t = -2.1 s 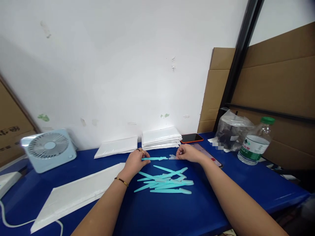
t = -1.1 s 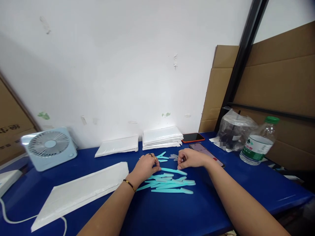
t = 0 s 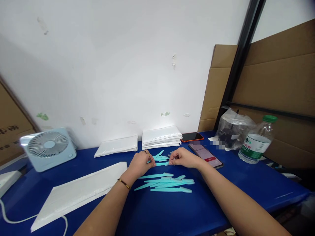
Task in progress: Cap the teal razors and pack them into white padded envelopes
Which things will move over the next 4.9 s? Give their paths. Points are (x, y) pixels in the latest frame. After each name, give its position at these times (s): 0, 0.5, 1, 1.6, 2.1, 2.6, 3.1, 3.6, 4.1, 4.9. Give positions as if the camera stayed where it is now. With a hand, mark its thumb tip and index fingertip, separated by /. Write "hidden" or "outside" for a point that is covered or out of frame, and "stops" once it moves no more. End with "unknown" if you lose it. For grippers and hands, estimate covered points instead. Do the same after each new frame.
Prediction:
teal razor: (157, 176) (159, 173) (157, 162) hidden hidden hidden hidden hidden hidden hidden
teal razor: hidden (160, 180) (160, 180) (162, 169) hidden hidden hidden hidden hidden hidden
teal razor: (150, 184) (150, 184) (150, 184) (150, 184) (156, 178) (157, 160) hidden hidden hidden hidden
teal razor: hidden hidden hidden (168, 181) (168, 181) (168, 181) (167, 177) (159, 163) hidden hidden
teal razor: hidden hidden hidden hidden hidden (173, 182) (173, 182) (173, 182) (168, 175) hidden
teal razor: hidden hidden hidden (175, 185) (175, 185) (175, 185) (175, 185) (175, 185) (175, 185) (170, 178)
left hand: (155, 164)/(153, 164) (155, 174)/(153, 172) (156, 171)/(154, 167) (154, 170)/(152, 171) (156, 179)/(154, 177) (157, 164)/(155, 162) (163, 179)/(161, 179) (159, 169)/(156, 168) (161, 175)/(160, 178) (163, 179)/(161, 179)
right hand: (170, 163)/(172, 165) (172, 164)/(172, 164) (177, 155)/(176, 157) (173, 171)/(174, 170) (172, 163)/(172, 162) (177, 156)/(176, 158) (181, 177)/(180, 174) (181, 159)/(180, 158) (184, 175)/(183, 172) (187, 179)/(185, 175)

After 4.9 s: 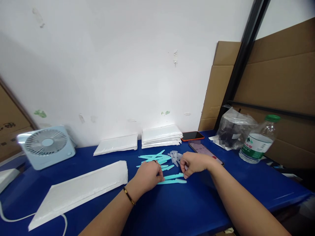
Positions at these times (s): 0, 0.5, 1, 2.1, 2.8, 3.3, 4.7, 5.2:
teal razor: (168, 182) (168, 181) (158, 170) (158, 170) (165, 175) (166, 185) stops
clear plastic razor cap: hidden hidden (180, 146) (173, 146) (177, 154) hidden hidden hidden
left hand: (162, 178)/(161, 178) (165, 183)/(162, 179) (151, 156)/(151, 157) (152, 152)/(152, 157) (162, 174)/(161, 179) (162, 177)/(163, 176) (160, 189)/(166, 178) (164, 197)/(167, 175)
right hand: (187, 179)/(185, 175) (182, 176)/(181, 172) (180, 148)/(179, 148) (176, 144)/(175, 146) (177, 155)/(175, 157) (181, 163)/(178, 164) (178, 164)/(177, 166) (183, 160)/(179, 162)

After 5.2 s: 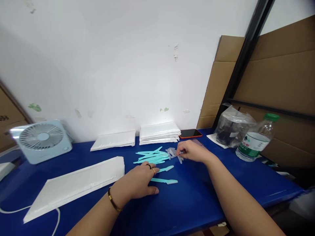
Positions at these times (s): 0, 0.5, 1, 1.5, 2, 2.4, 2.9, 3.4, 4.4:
left hand: (159, 193)/(163, 171) (160, 198)/(162, 171) (161, 198)/(163, 169) (159, 205)/(163, 172) (159, 211)/(166, 173) (160, 201)/(160, 165) (165, 215)/(168, 175) (165, 219)/(168, 177) (166, 222)/(171, 176)
right hand: (180, 157)/(176, 159) (182, 160)/(177, 160) (181, 161)/(176, 160) (179, 167)/(177, 166) (175, 168)/(172, 168) (189, 154)/(182, 154) (182, 158)/(184, 160) (181, 162)/(179, 160) (173, 174)/(173, 172)

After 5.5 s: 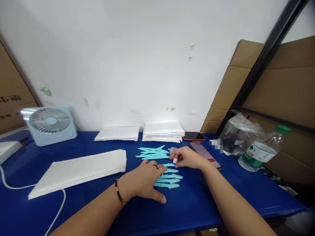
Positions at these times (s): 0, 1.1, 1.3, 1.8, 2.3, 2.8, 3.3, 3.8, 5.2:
left hand: (168, 205)/(171, 171) (165, 200)/(168, 168) (168, 205)/(170, 170) (164, 191)/(162, 161) unknown
right hand: (176, 168)/(171, 162) (180, 164)/(180, 163) (178, 168)/(178, 167) (176, 158)/(171, 159) (176, 163)/(175, 161) (174, 159)/(171, 157) (178, 152)/(176, 154) (177, 159)/(175, 158) (174, 157)/(173, 159)

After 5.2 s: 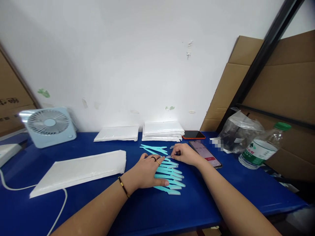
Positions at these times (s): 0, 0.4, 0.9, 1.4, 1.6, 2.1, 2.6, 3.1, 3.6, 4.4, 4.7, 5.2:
clear plastic razor cap: hidden hidden hidden (187, 151) (187, 151) (187, 151) (187, 151) (187, 151) (187, 151) (187, 151) (187, 151) (174, 151)
left hand: (169, 184)/(167, 157) (168, 185)/(167, 157) (168, 186)/(168, 158) (166, 176)/(164, 153) (165, 177)/(164, 153) (168, 182)/(167, 157) (168, 184)/(168, 158) (164, 169)/(162, 152) (166, 172)/(164, 153) (169, 179)/(167, 155) (167, 170)/(164, 150) (164, 168)/(163, 150)
right hand: (174, 156)/(172, 158) (177, 160)/(177, 161) (176, 158)/(176, 159) (185, 147)/(179, 147) (184, 149)/(178, 149) (177, 154)/(176, 154) (174, 158)/(173, 157) (175, 149)/(172, 148) (175, 153)/(173, 153) (170, 153)/(169, 155) (185, 146)/(184, 145) (176, 150)/(173, 150)

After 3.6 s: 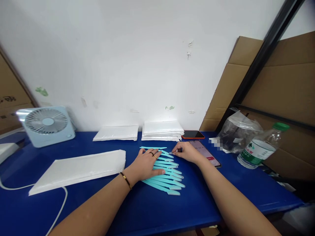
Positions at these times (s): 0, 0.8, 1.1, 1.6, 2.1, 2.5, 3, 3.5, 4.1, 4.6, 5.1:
bunch of teal razors: hidden hidden (164, 173) (164, 173) (164, 173) (164, 173) (165, 174) (164, 178) (166, 158) (172, 175) (172, 177)
clear plastic razor cap: (187, 151) (187, 151) (187, 151) (174, 150) (174, 148) (168, 151) hidden hidden hidden hidden hidden
left hand: (166, 171)/(164, 152) (169, 178)/(167, 154) (167, 170)/(164, 150) (164, 167)/(162, 150) unknown
right hand: (174, 152)/(173, 153) (170, 153)/(169, 155) (185, 145)/(184, 145) (175, 149)/(173, 150) (176, 149)/(175, 148) (170, 150)/(168, 151) (172, 186)/(167, 152) (173, 184)/(167, 176) (157, 147)/(158, 146) (177, 187)/(170, 183) (177, 196)/(175, 188)

